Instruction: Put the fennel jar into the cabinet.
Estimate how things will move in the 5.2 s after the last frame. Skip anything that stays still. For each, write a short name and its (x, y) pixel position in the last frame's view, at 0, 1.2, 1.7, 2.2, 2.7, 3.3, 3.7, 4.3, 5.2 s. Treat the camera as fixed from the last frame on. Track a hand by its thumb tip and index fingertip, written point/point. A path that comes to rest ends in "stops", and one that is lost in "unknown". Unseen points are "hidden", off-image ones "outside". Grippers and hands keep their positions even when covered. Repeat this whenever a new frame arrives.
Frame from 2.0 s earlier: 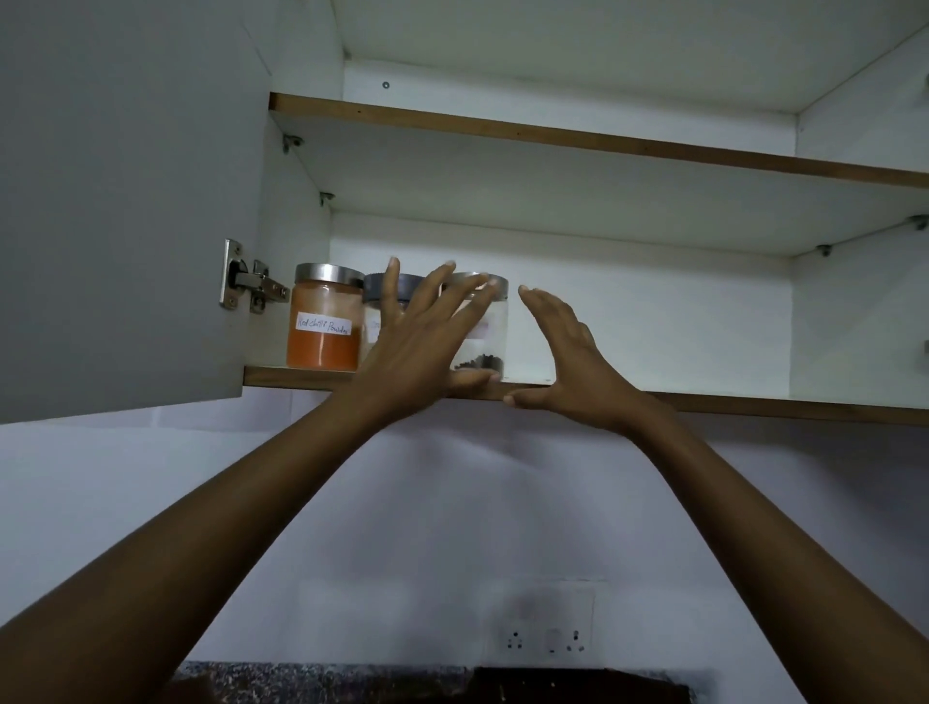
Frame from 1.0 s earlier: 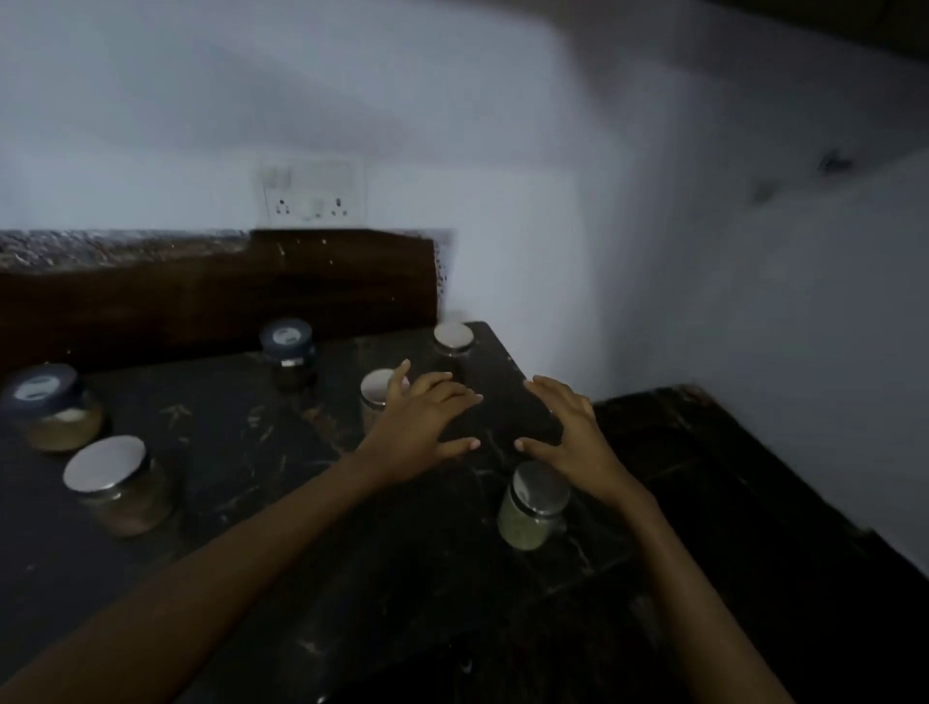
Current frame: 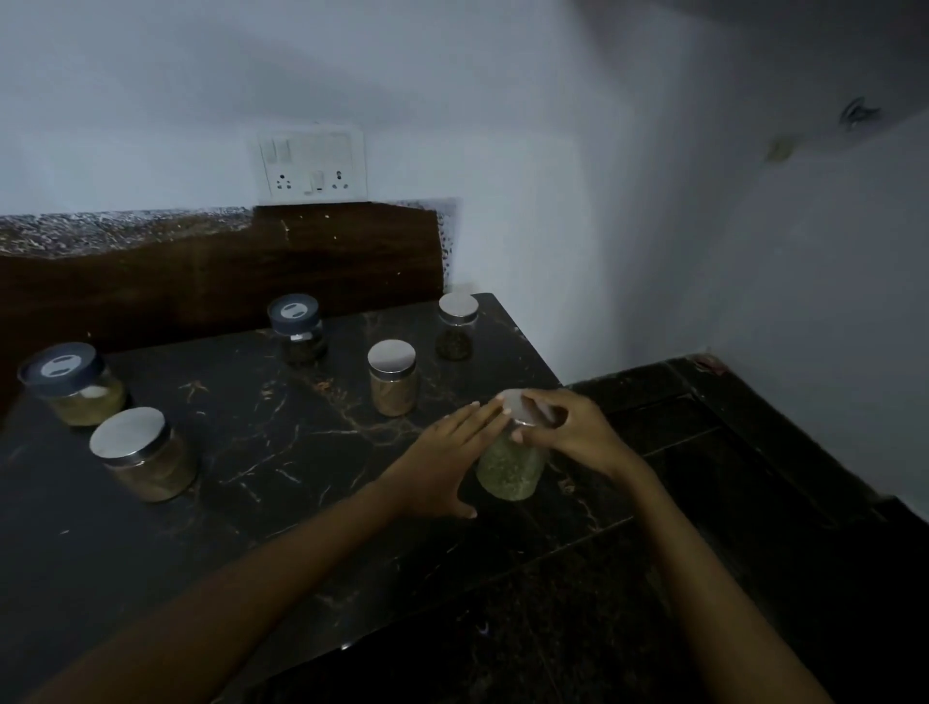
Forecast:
fennel jar with silver lid: (514, 449) (466, 347) (457, 340) (454, 327) (439, 319) (344, 212) outside outside outside
left hand: (480, 511)/(509, 406) (481, 435)/(454, 261) (467, 430)/(439, 262) (453, 416)/(425, 251) (434, 410)/(405, 234) (351, 317)/(314, 113) (193, 39)/outside outside outside
right hand: (514, 434)/(519, 394) (476, 427)/(476, 255) (476, 425)/(474, 259) (478, 427)/(476, 242) (463, 417)/(462, 221) (387, 325)/(366, 98) (209, 33)/outside outside outside

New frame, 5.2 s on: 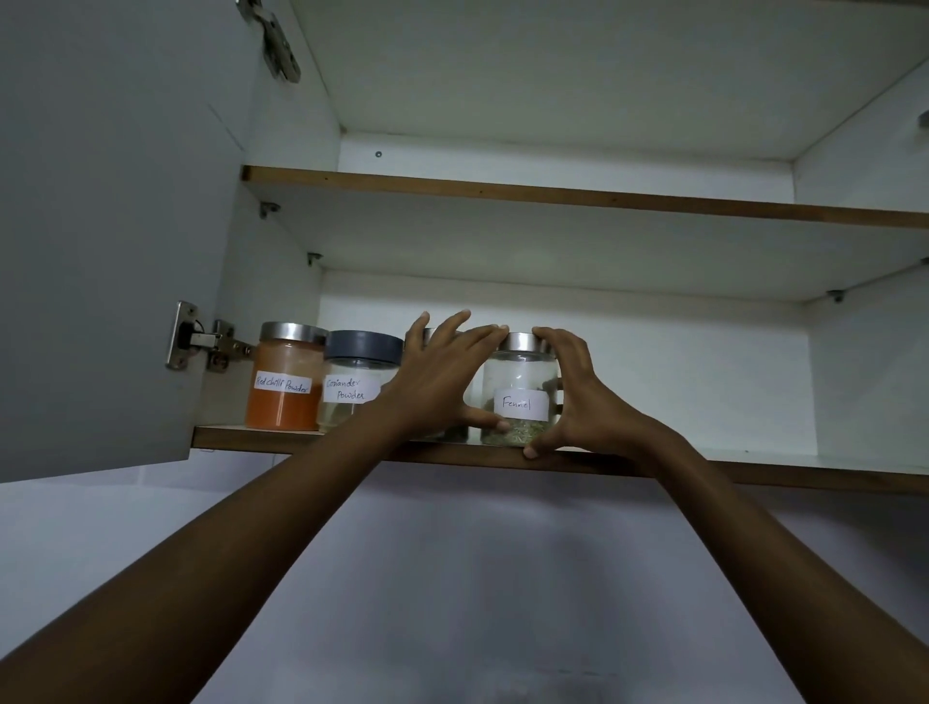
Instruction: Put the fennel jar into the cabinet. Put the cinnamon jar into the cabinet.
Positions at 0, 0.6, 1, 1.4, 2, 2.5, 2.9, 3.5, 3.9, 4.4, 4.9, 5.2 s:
fennel jar with silver lid: (518, 390) (513, 391) (535, 427) stops
left hand: (511, 421)/(504, 320) (498, 423)/(496, 325) (506, 481)/(510, 416) outside outside outside outside unknown
right hand: (524, 455)/(529, 332) (512, 440)/(526, 330) (544, 496)/(558, 389) outside outside outside outside unknown

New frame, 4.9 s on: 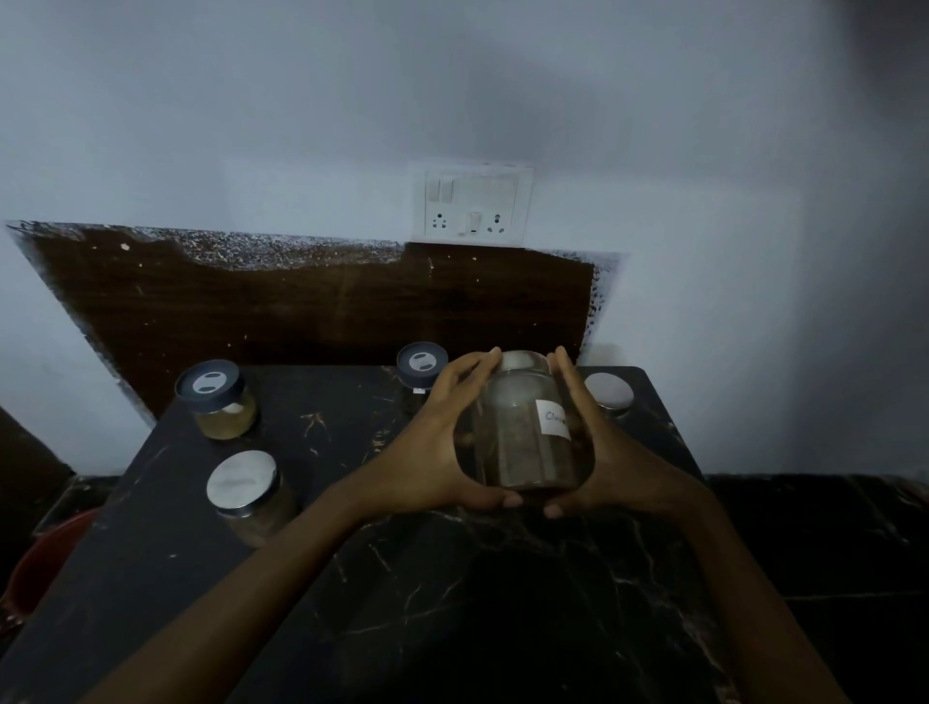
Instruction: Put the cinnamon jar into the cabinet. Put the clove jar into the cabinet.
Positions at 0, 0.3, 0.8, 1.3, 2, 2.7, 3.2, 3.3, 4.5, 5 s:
cinnamon jar with silver lid: (525, 421) (524, 422) (526, 407) (528, 394) outside outside outside outside hidden hidden
left hand: (519, 497)/(501, 346) (522, 507)/(497, 343) (508, 495)/(487, 322) (502, 485)/(491, 307) (512, 41)/outside outside outside outside (539, 299)/(560, 265) (561, 418)/(583, 375)
right hand: (534, 511)/(548, 353) (522, 506)/(539, 343) (548, 502)/(556, 324) (555, 489)/(555, 314) (592, 54)/outside outside outside outside (566, 320)/(549, 277) (613, 413)/(621, 381)

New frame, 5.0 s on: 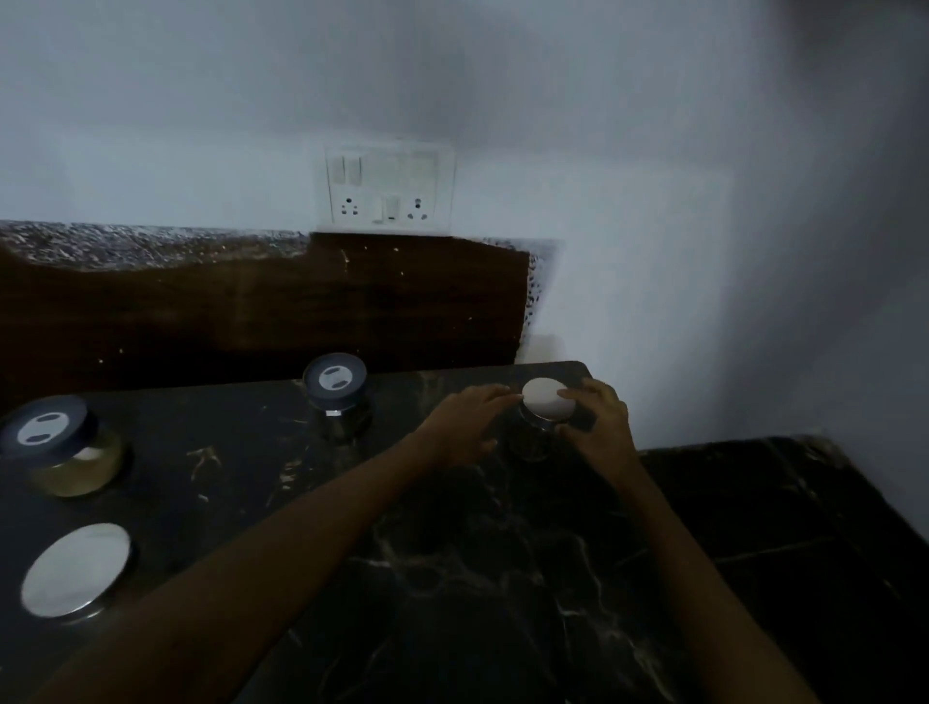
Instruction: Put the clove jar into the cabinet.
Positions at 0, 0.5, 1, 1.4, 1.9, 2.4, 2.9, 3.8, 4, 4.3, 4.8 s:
cloves jar with silver lid: (540, 418) (545, 416) (547, 404) (502, 421) (457, 452) (451, 458) (430, 488) (391, 480) hidden hidden hidden
left hand: (497, 440)/(520, 388) (521, 435)/(533, 376) (519, 456)/(540, 328) (490, 492)/(473, 299) (462, 540)/(420, 309) (453, 544)/(418, 319) (461, 550)/(413, 308) (424, 526)/(408, 223) (431, 409)/outside unknown
right hand: (554, 430)/(561, 392) (547, 422)/(556, 391) (576, 367)/(563, 341) (555, 463)/(557, 324) (485, 516)/(514, 329) (494, 547)/(502, 334) (473, 568)/(496, 323) (480, 563)/(531, 214) (505, 422)/outside unknown

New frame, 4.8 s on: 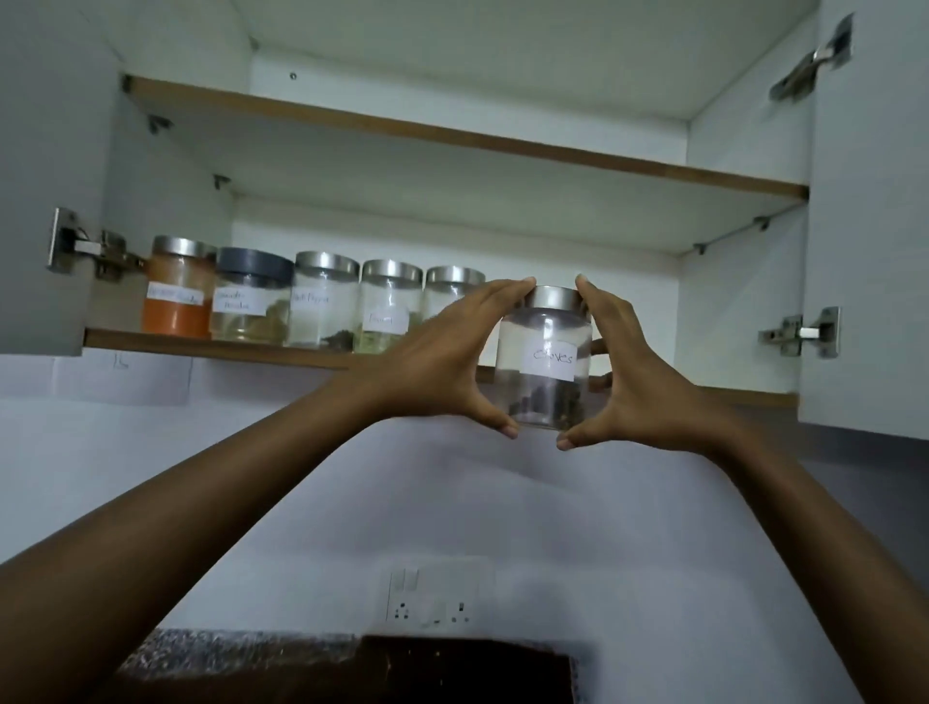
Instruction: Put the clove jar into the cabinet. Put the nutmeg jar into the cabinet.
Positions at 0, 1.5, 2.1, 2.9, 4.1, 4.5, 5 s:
cloves jar with silver lid: (544, 359) (512, 322) (498, 351) stops
left hand: (524, 435)/(533, 276) (496, 352)/(502, 272) (358, 649)/(382, 573) outside outside outside outside
right hand: (554, 443)/(575, 275) (516, 362)/(535, 273) (398, 633)/(383, 580) outside outside outside outside

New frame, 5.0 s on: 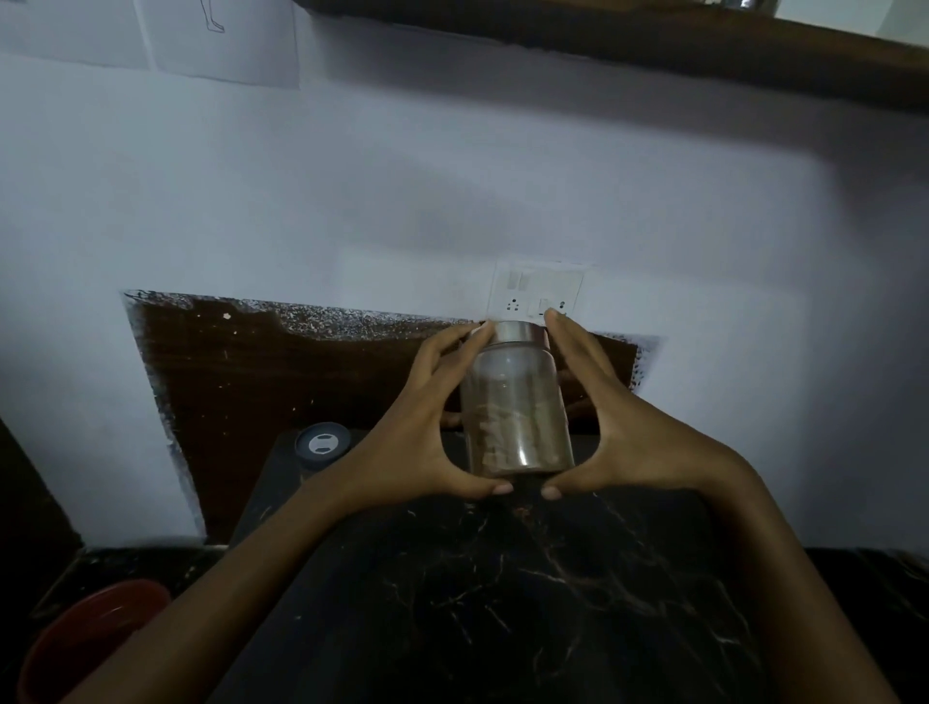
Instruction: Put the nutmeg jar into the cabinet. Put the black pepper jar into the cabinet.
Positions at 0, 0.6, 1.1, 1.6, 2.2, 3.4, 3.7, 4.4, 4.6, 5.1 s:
wider cinnamon jar with silver lid: (517, 401) (519, 412) (539, 424) (618, 359) outside outside outside hidden hidden hidden
left hand: (510, 484)/(493, 319) (525, 494)/(509, 329) (536, 512)/(506, 332) (587, 458)/(587, 263) (837, 77)/outside outside (742, 159)/(756, 129) (512, 445)/(504, 408) (512, 468)/(496, 415) (515, 455)/(506, 414)
right hand: (534, 493)/(549, 310) (536, 501)/(538, 319) (549, 514)/(544, 329) (627, 459)/(642, 267) (884, 82)/outside (820, 44)/outside (759, 188)/(773, 126) (553, 443)/(540, 411) (528, 450)/(521, 416) (528, 440)/(527, 421)

